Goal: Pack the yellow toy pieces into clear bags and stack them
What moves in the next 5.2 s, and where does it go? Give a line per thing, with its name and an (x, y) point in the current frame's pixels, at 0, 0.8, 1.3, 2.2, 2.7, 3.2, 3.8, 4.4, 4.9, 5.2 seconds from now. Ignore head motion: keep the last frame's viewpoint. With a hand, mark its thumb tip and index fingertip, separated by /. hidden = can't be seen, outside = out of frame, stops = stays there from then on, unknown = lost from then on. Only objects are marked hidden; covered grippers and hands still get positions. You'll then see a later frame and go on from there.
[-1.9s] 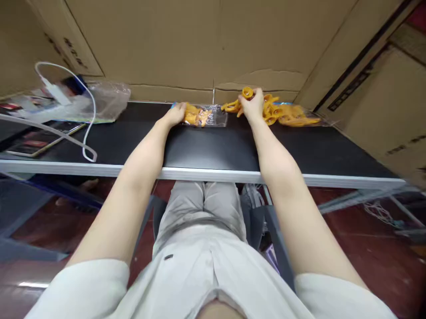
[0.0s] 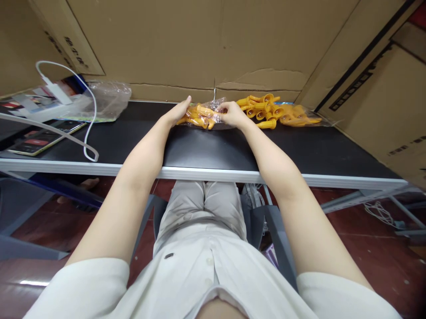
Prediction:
clear bag of yellow toy pieces: (203, 115) (206, 118) (206, 117) (201, 117) (202, 118) (204, 125) (205, 127) stops
left hand: (199, 91)/(201, 102) (202, 111)/(202, 108) (203, 110)/(205, 108) (188, 110)/(191, 98) (188, 108)/(189, 102) (192, 111)/(192, 109) (197, 112)/(195, 114) (193, 111)/(192, 108) (191, 114)/(193, 109) (191, 115)/(191, 112)
right hand: (211, 118)/(213, 115) (217, 114)/(221, 112) (212, 119)/(218, 113) (202, 112)/(211, 115) (229, 110)/(229, 108) unknown

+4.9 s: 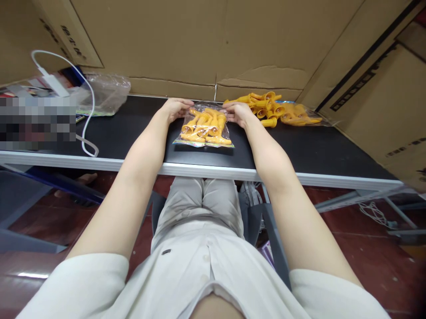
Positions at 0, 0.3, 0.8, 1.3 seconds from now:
left hand: (191, 110)/(194, 105) (191, 111)/(192, 108) stops
right hand: (226, 112)/(223, 106) (228, 114)/(226, 108) (228, 115)/(224, 115) (214, 112)/(222, 108)

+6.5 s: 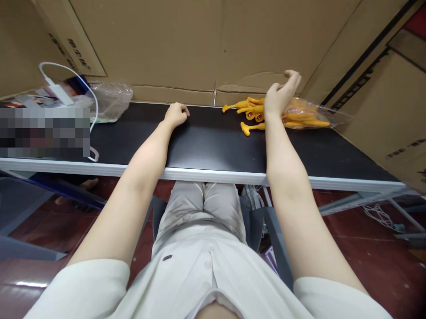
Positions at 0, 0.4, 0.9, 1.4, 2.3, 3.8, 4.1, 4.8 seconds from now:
clear bag with colorful header: (109, 101) (109, 101) (109, 101) (109, 101) (109, 101) (109, 97) (110, 93) (158, 95)
yellow toy piece: (255, 128) (251, 127) (239, 127) (226, 125) stops
left hand: (181, 116)/(189, 116) (182, 116)/(189, 117) (183, 117)/(190, 117) (183, 117)/(190, 117) (192, 125)/(196, 122) (133, 114)/(114, 103) (137, 111)/(121, 97) (177, 116)/(179, 112)

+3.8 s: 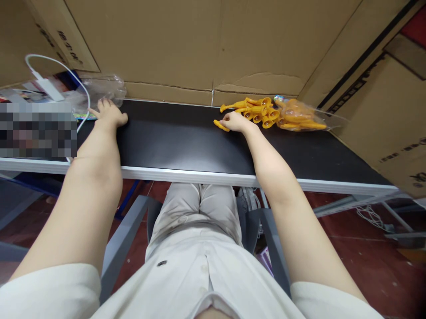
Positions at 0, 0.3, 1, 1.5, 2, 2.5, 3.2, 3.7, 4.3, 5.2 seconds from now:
clear bag with colorful header: (101, 93) (103, 89) (154, 93) (156, 111) (156, 111) (156, 111) (168, 108) (186, 114) (184, 113) (182, 112)
yellow toy piece: (223, 124) (223, 124) (223, 124) (223, 125) (224, 125) (224, 124) (223, 124) (227, 122) (231, 119) (227, 104)
left hand: (127, 112)/(107, 100) (131, 109)/(114, 94) (173, 115)/(175, 111) (134, 91)/(130, 86) (93, 106)/(67, 103) (139, 92)/(137, 87) (178, 124)/(177, 120) (175, 125)/(185, 125) (187, 121)/(184, 119) (185, 121)/(184, 116)
right hand: (221, 123)/(222, 125) (221, 123)/(222, 126) (221, 122)/(221, 126) (221, 123)/(222, 126) (221, 123)/(222, 125) (221, 122)/(222, 125) (220, 122)/(221, 125) (231, 120)/(228, 116) (235, 114)/(234, 109) (227, 110)/(231, 106)

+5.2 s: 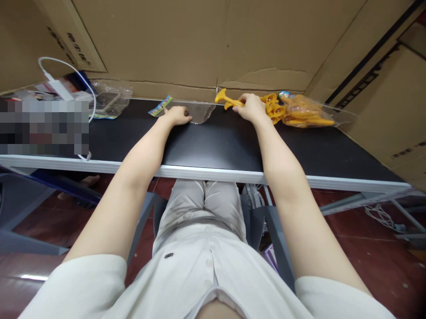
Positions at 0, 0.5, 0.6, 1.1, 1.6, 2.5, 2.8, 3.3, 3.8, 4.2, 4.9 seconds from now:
clear bag with colorful header: (186, 110) (183, 111) (181, 111) (188, 111) (193, 113) (208, 117) (208, 116) (211, 117) (211, 117) (207, 118) (195, 113)
yellow toy piece: (231, 101) (223, 120) (224, 120) (221, 113) (207, 119) (200, 119) (201, 119) (201, 120) (202, 120) (196, 123) (184, 118)
left hand: (190, 119)/(189, 115) (198, 115)/(196, 115) (202, 117)/(200, 119) (209, 118)/(212, 119) (181, 99)/(175, 100) (186, 97)/(192, 103) (192, 97)/(198, 104) (195, 106)/(199, 113) (196, 110)/(199, 115) (193, 113)/(195, 110) (183, 115)/(181, 108)
right hand: (231, 108)/(235, 103) (227, 125)/(228, 121) (230, 127)/(231, 121) (220, 120)/(223, 116) (215, 127)/(215, 120) (205, 128)/(209, 122) (207, 127)/(208, 123) (209, 127)/(210, 121) unknown

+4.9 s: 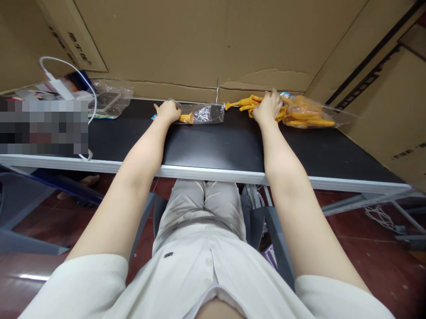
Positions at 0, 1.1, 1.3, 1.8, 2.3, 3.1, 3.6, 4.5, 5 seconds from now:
clear bag with colorful header: (196, 113) (196, 114) (196, 113) (196, 113) (195, 114) (203, 118) (206, 118) (204, 116) (209, 119)
yellow toy piece: (184, 118) (184, 118) (184, 118) (185, 117) (184, 118) (191, 122) (197, 121) stops
yellow toy piece: hidden (264, 98) (269, 89) (238, 93) (228, 107) (213, 116) (205, 113) stops
left hand: (184, 115)/(181, 108) (179, 114)/(180, 111) (179, 114)/(180, 111) (180, 115)/(180, 110) (180, 115)/(180, 111) (187, 114)/(190, 110) (191, 110)/(196, 110) (187, 115)/(187, 115) (187, 114)/(188, 119)
right hand: (257, 105)/(257, 95) (267, 102)/(269, 93) (271, 99)/(272, 88) (242, 84)/(243, 85) (229, 97)/(233, 97) (210, 124)/(213, 118) (207, 119)/(211, 119) (207, 122)/(210, 119) (203, 127)/(204, 124)

